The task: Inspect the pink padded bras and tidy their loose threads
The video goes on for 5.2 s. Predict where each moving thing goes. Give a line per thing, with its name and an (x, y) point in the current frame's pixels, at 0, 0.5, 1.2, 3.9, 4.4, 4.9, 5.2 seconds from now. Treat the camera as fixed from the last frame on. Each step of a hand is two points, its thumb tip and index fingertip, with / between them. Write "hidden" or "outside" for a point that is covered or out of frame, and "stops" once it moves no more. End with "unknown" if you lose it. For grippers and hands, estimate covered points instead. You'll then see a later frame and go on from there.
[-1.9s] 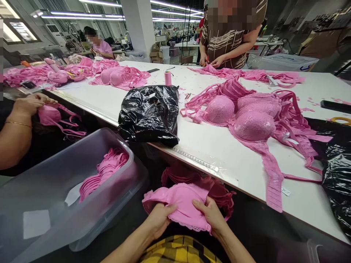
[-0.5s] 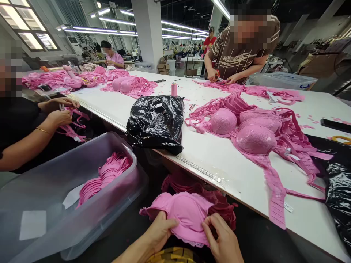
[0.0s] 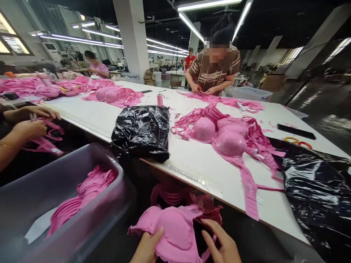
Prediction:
pink lace padded bra: (171, 231) (173, 235) (173, 241) stops
pink oval foam pad: hidden hidden hidden hidden hidden outside (201, 229)
left hand: (164, 227)/(166, 221) (144, 221)/(144, 212) (145, 243)/(144, 234) (180, 213)/(180, 206) (182, 208)/(186, 202) outside/(228, 235) (200, 227)/(195, 218)
right hand: (202, 234)/(198, 223) (207, 260)/outside (199, 236)/(191, 218) unknown

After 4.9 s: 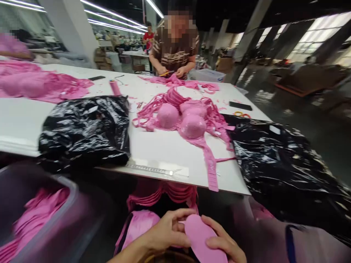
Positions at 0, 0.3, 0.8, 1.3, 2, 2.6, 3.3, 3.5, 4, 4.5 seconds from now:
pink oval foam pad: (203, 238) (173, 218) (168, 222) (162, 217) (147, 223) (144, 214) (135, 227) (130, 227) (122, 236) (123, 233)
left hand: (192, 247)/(196, 214) (172, 218)/(168, 209) (168, 223)/(165, 215) (165, 225)/(164, 213) (153, 223)/(152, 215) (148, 214)/(149, 209) (135, 229)/(143, 219) (127, 230)/(137, 218) (125, 234)/(128, 232) (127, 231)/(129, 227)
right hand: (200, 256)/(199, 245) (183, 233)/(178, 217) (174, 232)/(170, 227) (165, 214)/(169, 204) (151, 221)/(149, 217) (147, 210)/(152, 210) (139, 218)/(141, 214) (133, 218)/(134, 215) (124, 231)/(127, 229) (130, 229)/(132, 232)

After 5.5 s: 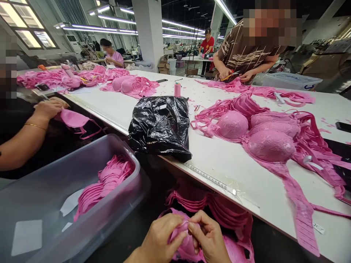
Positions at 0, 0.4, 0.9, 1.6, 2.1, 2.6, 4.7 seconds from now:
pink oval foam pad: (183, 228) (182, 231) (174, 187) hidden hidden hidden hidden
left hand: (184, 232)/(187, 225) (180, 228)/(187, 229) (172, 185)/(177, 189) (173, 189)/(178, 189) (173, 189)/(179, 189) (176, 195)/(180, 195) (182, 199)/(188, 200)

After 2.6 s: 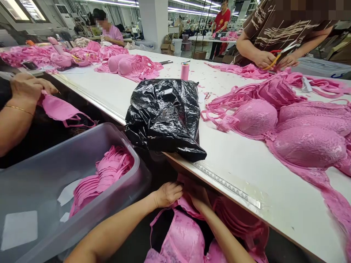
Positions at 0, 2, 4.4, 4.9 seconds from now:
left hand: (179, 195)/(183, 195) (186, 199)/(192, 200) (185, 200)/(191, 203) (186, 198)/(191, 197)
right hand: (187, 188)/(185, 192) (194, 200)/(189, 194) unknown

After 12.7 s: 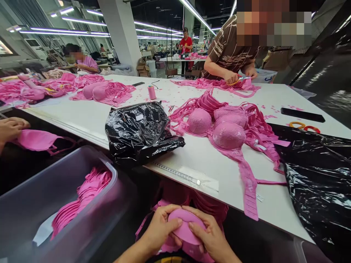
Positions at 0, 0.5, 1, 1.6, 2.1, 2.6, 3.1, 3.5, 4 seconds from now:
pink oval foam pad: (185, 225) (183, 234) (185, 235) (183, 233) (184, 238) (191, 238) (205, 227) (214, 220) (216, 224)
left hand: (185, 220)/(188, 214) (184, 217)/(187, 228) (184, 225)/(186, 226) (187, 230)/(188, 232) (190, 242)/(191, 235) (185, 237)/(191, 243) (210, 205)/(210, 210) (207, 224)/(210, 214) (217, 228)/(219, 228)
right hand: (188, 222)/(181, 208) (184, 223)/(179, 226) (187, 243)/(180, 226) (188, 232)/(187, 239) (189, 232)/(189, 244) (185, 239)/(181, 239) (219, 194)/(218, 190) (224, 226)/(221, 235) (223, 229)/(215, 227)

